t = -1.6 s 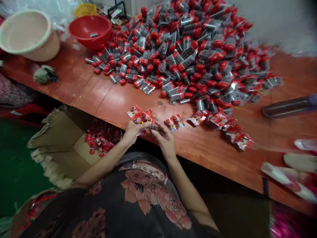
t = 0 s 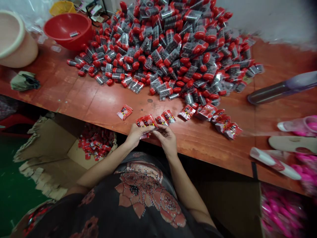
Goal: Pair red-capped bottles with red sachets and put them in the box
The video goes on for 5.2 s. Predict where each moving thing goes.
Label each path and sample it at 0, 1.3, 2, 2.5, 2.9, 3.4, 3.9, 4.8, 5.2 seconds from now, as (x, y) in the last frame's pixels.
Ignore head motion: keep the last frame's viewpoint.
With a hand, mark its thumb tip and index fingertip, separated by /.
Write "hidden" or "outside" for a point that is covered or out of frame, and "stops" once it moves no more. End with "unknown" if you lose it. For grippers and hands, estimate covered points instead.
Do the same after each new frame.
bunch of red sachets: (144, 123) (130, 115) (130, 120) (132, 121) (132, 117) (132, 117) (132, 113) (131, 118) (130, 119)
red-capped bottle: (165, 93) (162, 93) (153, 111) (147, 120) (148, 122) (149, 123) (147, 125) stops
left hand: (154, 127)/(152, 125) (134, 109)/(130, 108) (133, 112)/(131, 111) (137, 111)/(134, 111) (138, 112)/(134, 111) (141, 115)/(136, 112) (140, 113)/(136, 113) (140, 115)/(137, 114) (140, 118)/(136, 115)
right hand: (153, 131)/(156, 126) (158, 89)/(166, 88) (152, 113)/(151, 107) (146, 124)/(147, 117) (148, 125)/(147, 117) (148, 124)/(148, 117) (145, 129)/(145, 120) (148, 128)/(148, 121) (150, 126)/(150, 121)

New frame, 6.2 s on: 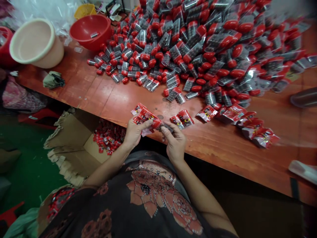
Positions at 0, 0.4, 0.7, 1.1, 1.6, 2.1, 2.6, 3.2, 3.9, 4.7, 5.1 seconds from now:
bunch of red sachets: (144, 119) (144, 121) (144, 117) (143, 118) (144, 120) (145, 120) (147, 120) (157, 124) (154, 122) (144, 119) (143, 119)
red-capped bottle: (173, 95) (173, 95) (173, 95) (173, 95) (173, 95) (173, 95) (173, 95) (173, 95) (173, 95) (168, 92) (166, 102)
left hand: (154, 120)/(149, 117) (154, 122)/(150, 117) (155, 124)/(151, 119) (154, 124)/(150, 118) (156, 124)/(150, 110) (159, 124)/(152, 112) (161, 125)/(155, 121) (165, 125)/(163, 121) (162, 120)/(159, 115) (147, 109)/(144, 107) (144, 108)/(143, 107)
right hand: (163, 128)/(164, 122) (165, 128)/(165, 123) (160, 129)/(161, 121) (156, 131)/(157, 123) (157, 131)/(158, 127) (159, 130)/(159, 125) (161, 129)/(163, 121) (167, 127)/(168, 125) (165, 125)/(166, 117) (169, 96)/(174, 89) (162, 106)/(159, 102)

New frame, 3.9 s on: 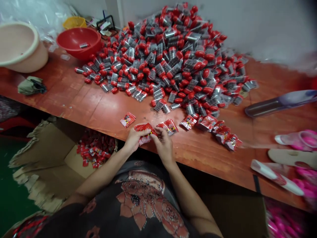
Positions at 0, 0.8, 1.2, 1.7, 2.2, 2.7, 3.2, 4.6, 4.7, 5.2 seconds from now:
bunch of red sachets: (143, 132) (133, 128) (133, 128) (135, 129) (133, 124) (135, 124) (135, 121) (136, 127) stops
red-capped bottle: (160, 105) (156, 103) (154, 113) (149, 128) (147, 129) (148, 131) (146, 132) (148, 135) stops
left hand: (151, 130)/(148, 125) (136, 119)/(134, 117) (134, 118)/(133, 116) (138, 119)/(135, 118) (142, 124)/(137, 116) (146, 128)/(141, 121) (146, 127)/(139, 122) (147, 132)/(142, 126) (148, 133)/(143, 128) (145, 131)/(140, 126)
right hand: (153, 134)/(154, 127) (156, 106)/(161, 101) (151, 116)/(148, 113) (149, 129)/(149, 123) (148, 130)/(148, 125) (150, 133)/(153, 130) (147, 138)/(147, 131) (150, 141)/(151, 136) stops

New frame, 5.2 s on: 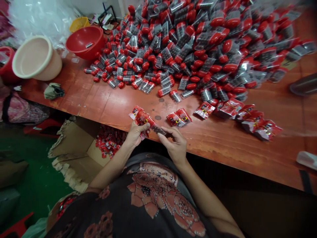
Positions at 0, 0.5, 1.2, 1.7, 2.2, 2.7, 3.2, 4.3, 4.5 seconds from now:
bunch of red sachets: (143, 121) (140, 124) (141, 122) (143, 127) (143, 125) (144, 127) (144, 129) (146, 130) (137, 123)
red printed sachet: (147, 120) (144, 120) (143, 118) (149, 116) (153, 115) (157, 114) (157, 114) (152, 116) (153, 116)
left hand: (151, 123)/(147, 119) (149, 126)/(145, 115) (152, 126)/(148, 126) (154, 124)/(152, 123) (154, 122)/(152, 121) (154, 124)/(153, 123) (151, 126)/(153, 123) (150, 128)/(152, 130) (146, 121)/(146, 117)

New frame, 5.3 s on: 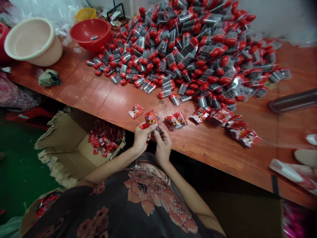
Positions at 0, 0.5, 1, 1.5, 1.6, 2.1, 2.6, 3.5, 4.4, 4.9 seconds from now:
bunch of red sachets: (144, 126) (146, 125) (150, 132) (154, 123) (154, 124) (153, 125) (153, 129) (143, 120) (141, 122) (143, 124)
red-capped bottle: (154, 124) (155, 125) (175, 122) (167, 124) (167, 125) (167, 128) (180, 118) hidden hidden hidden
red-capped bottle: (175, 99) (175, 99) (175, 99) (175, 99) (175, 99) (175, 99) (175, 99) (174, 96) (151, 120) (156, 119)
red printed sachet: (151, 119) (153, 122) (172, 118) (164, 123) (164, 124) (164, 126) (178, 117) hidden hidden hidden
left hand: (157, 125)/(153, 128) (157, 125)/(152, 130) (160, 122)/(159, 119) (166, 126)/(164, 119) (165, 127)/(163, 120) (164, 127)/(164, 119) (158, 121)/(158, 116) (145, 109)/(142, 109) (142, 110)/(140, 112) (147, 112)/(144, 111)
right hand: (157, 131)/(157, 125) (158, 132)/(159, 126) (176, 125)/(177, 124) (170, 131)/(173, 122) (169, 132)/(172, 123) (167, 135)/(170, 124) (184, 120)/(185, 113) (173, 98)/(176, 98) (150, 123)/(149, 111) (154, 123)/(155, 112)

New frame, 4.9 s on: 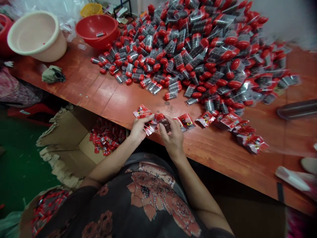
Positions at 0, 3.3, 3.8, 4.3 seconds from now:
red-capped bottle: (163, 122) (181, 129) (183, 133) (189, 133)
right hand: (161, 125)/(163, 114) (166, 125)/(167, 118) (166, 129)/(170, 118) (171, 130)/(175, 121)

